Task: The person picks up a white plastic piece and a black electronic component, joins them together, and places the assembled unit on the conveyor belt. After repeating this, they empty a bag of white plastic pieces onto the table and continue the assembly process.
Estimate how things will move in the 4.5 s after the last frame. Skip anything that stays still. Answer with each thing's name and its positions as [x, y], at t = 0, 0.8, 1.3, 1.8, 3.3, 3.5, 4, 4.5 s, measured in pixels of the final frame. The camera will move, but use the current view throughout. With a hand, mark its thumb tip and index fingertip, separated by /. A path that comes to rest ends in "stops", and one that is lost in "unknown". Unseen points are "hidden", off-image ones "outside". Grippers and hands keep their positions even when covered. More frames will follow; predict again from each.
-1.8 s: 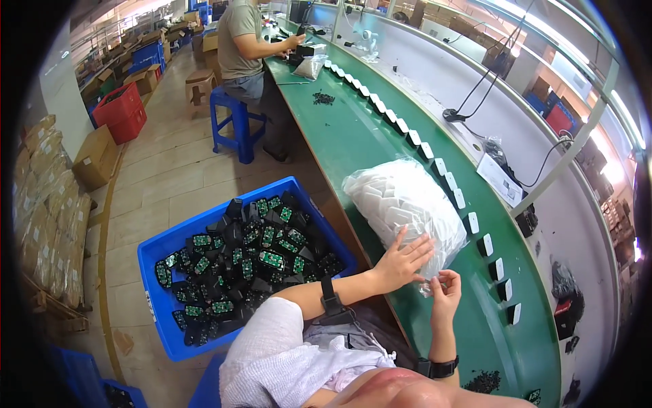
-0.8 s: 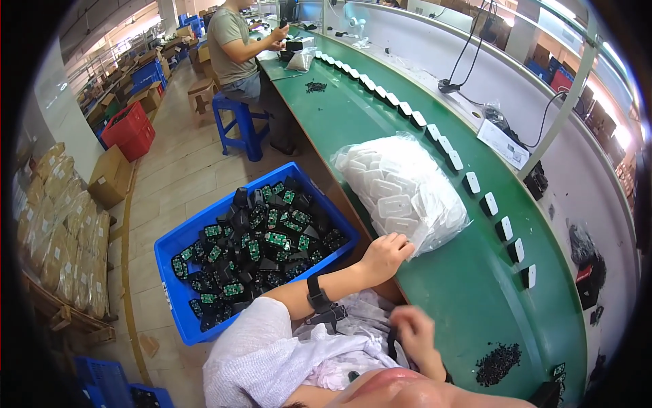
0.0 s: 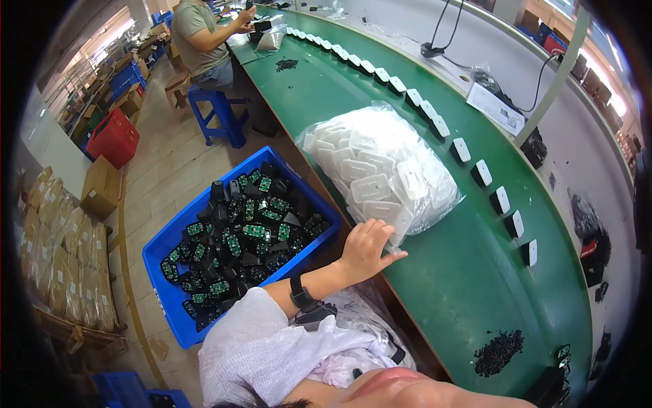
clear bag of white plastic pieces: [381, 173] [385, 170] [389, 164] [393, 164] [382, 161] [382, 160] [380, 160] [375, 163]
left hand: [400, 246]/[392, 233] [400, 249]/[387, 241] [410, 232]/[398, 228] [410, 224]/[391, 225] [428, 201]/[435, 182] [429, 190]/[435, 177] [434, 182]/[441, 172] [435, 181]/[440, 168]
right hand: [406, 377]/[407, 377] [410, 222]/[415, 229] [417, 220]/[419, 228] [419, 220]/[419, 206] [439, 197]/[443, 195] [434, 200]/[439, 202] [438, 195]/[443, 184] [439, 189]/[444, 178]

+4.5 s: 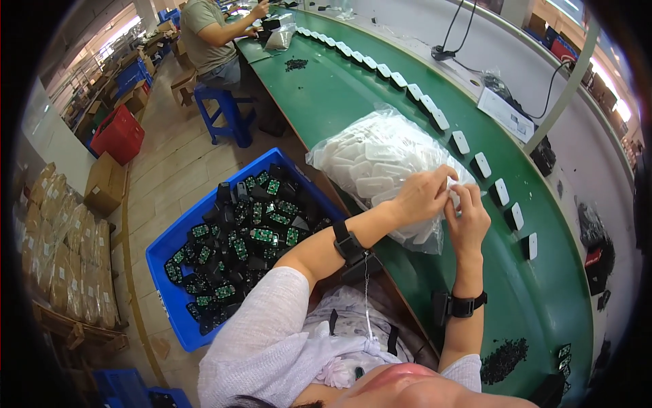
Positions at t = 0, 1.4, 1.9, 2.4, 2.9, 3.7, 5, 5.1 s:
clear bag of white plastic pieces: [387, 171] [383, 171] [391, 164] [403, 172] [404, 180] [406, 185] [415, 186] [415, 189]
left hand: [447, 191]/[452, 178] [444, 196]/[451, 188] [426, 168]/[438, 155] [419, 191]/[443, 185] [377, 198]/[409, 187] [417, 192]/[421, 181] [433, 267]/[434, 252] [431, 273]/[432, 256]
right hand: [451, 198]/[456, 188] [461, 199]/[465, 180] [444, 214]/[444, 199] [427, 227]/[427, 213] [440, 242]/[456, 242] [439, 217]/[447, 192] [472, 193]/[480, 180] [471, 206]/[483, 197]

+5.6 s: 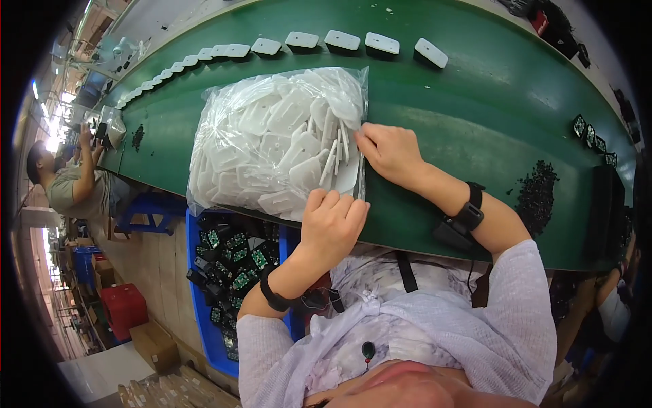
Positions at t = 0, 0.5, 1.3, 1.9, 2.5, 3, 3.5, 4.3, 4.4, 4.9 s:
bunch of white plastic pieces: hidden hidden hidden [363, 126] [407, 158] [415, 154] [428, 155] [443, 160] [434, 148] [434, 148]
white plastic cover plate: hidden hidden hidden hidden hidden [471, 160] [471, 160] [485, 159] [494, 157] [494, 153]
left hand: [364, 208]/[352, 216] [360, 215]/[352, 225] [351, 201]/[341, 181] [403, 172]/[382, 139] [387, 159]/[394, 137] [397, 146]/[388, 115] [424, 153]/[426, 127] [457, 148]/[463, 126] [464, 154]/[472, 131] [494, 175]/[494, 143]
right hand: [356, 136]/[369, 144] [367, 99]/[376, 103] [319, 167]/[297, 141] [400, 183]/[384, 151] [420, 165]/[415, 137] [400, 171]/[406, 125] [487, 174]/[495, 150] [503, 193]/[504, 171] [517, 188]/[518, 169] [529, 156]/[534, 152]

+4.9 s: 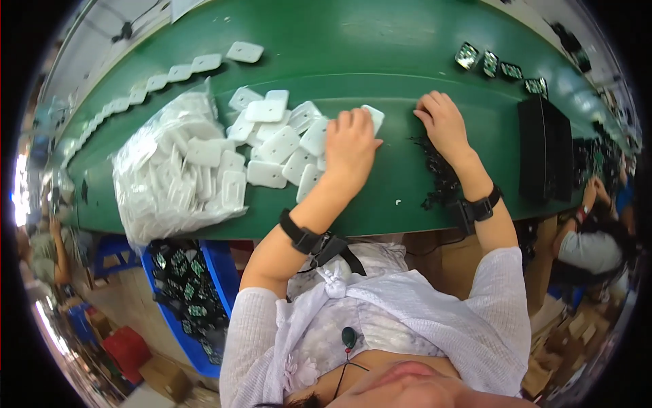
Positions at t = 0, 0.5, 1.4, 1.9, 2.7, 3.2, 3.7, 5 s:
white plastic cover plate: [370, 120] [383, 128] [192, 159] [245, 134] [305, 160] [327, 122] [362, 157] [339, 128]
small black pin: hidden hidden hidden [376, 108] [289, 96] [351, 91] [368, 92] [346, 122]
left hand: [376, 143]/[366, 110] [373, 140]/[370, 134] [195, 165]/[191, 157] [237, 152]/[249, 141] [294, 170]/[298, 153] [310, 134]/[308, 111] [346, 152]/[350, 144] [339, 132]/[340, 121]
right hand: [419, 111]/[424, 106] [433, 103]/[426, 95] [409, 121]/[401, 115] [379, 105]/[377, 96] [292, 91]/[289, 86] [355, 91]/[358, 80] [374, 93]/[382, 84] [356, 118]/[366, 106]

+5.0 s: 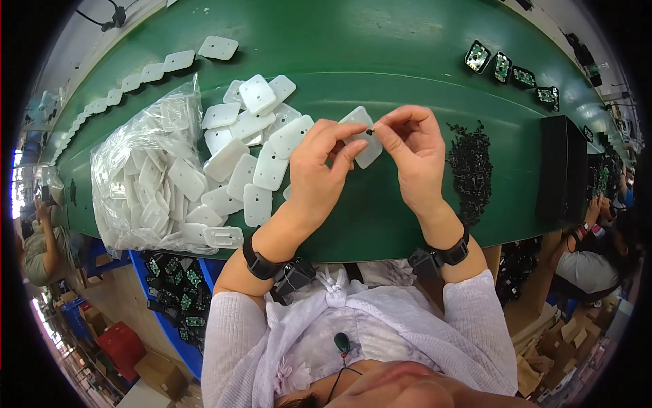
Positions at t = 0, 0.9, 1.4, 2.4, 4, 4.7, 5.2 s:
white plastic cover plate: [360, 137] [362, 129] [361, 128] [365, 132] hidden [377, 190] [378, 173]
small black pin: [370, 132] [357, 134] [357, 132] [356, 128] hidden hidden hidden
black housing with circuit board: [477, 56] [477, 56] [477, 56] [477, 56] [357, 217] [364, 190] [364, 174]
left hand: [359, 142]/[361, 129] [357, 143]/[354, 130] [354, 141]/[352, 138] [337, 127]/[346, 121] [324, 209]/[356, 189] [354, 205]/[345, 180] [356, 208]/[355, 184]
right hand: [382, 128]/[394, 114] [368, 136]/[373, 134] [364, 137]/[367, 139] [371, 134]/[379, 126] [382, 211]/[369, 193] [395, 185]/[392, 150] [376, 171]/[383, 136]

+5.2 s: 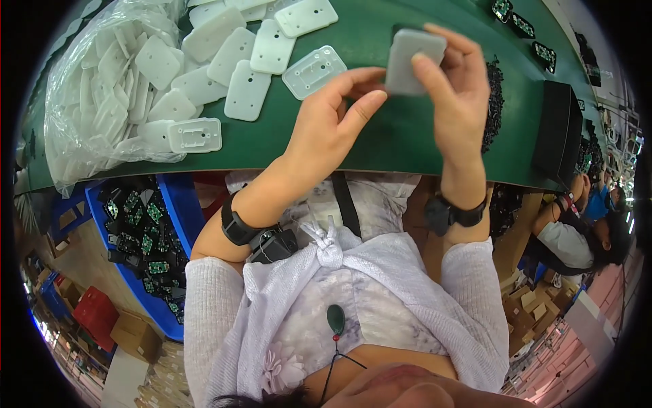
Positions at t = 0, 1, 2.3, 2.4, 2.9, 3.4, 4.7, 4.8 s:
white plastic cover plate: [314, 71] [332, 64] [382, 112] [390, 106] [371, 115] [369, 122] [377, 122] [383, 117]
small black pin: hidden hidden [432, 55] [405, 79] [383, 106] [370, 115] [361, 121] [364, 117]
black housing with circuit board: [410, 53] outside hidden hidden hidden hidden hidden hidden
left hand: [380, 101]/[377, 77] [310, 83]/[323, 47] [368, 106]/[375, 96] [382, 103]/[386, 93] [366, 115]/[369, 110] [358, 121]/[367, 107] [358, 125]/[360, 120] [356, 119]/[361, 115]
right hand: [417, 56]/[426, 26] outside [445, 55]/[447, 46] [418, 77]/[424, 66] [390, 108]/[389, 98] [382, 122]/[388, 119] [371, 124]/[381, 117] [374, 120]/[384, 115]

